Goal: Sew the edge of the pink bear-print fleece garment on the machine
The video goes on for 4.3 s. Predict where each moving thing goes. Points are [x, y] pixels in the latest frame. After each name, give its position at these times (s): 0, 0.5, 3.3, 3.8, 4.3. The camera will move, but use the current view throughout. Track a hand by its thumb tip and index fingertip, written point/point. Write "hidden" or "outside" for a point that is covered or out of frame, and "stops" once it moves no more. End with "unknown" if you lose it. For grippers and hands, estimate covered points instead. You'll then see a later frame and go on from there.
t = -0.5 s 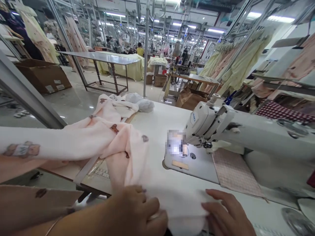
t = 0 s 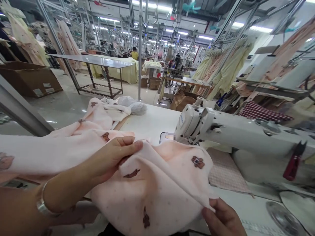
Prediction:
pink bear-print fleece garment: [125, 167] [114, 175] [117, 152] [122, 150] [124, 147]
left hand: [145, 143]/[139, 152] [143, 169]/[146, 152] [178, 172]/[176, 156] [176, 164]/[175, 156] [174, 183]/[178, 168]

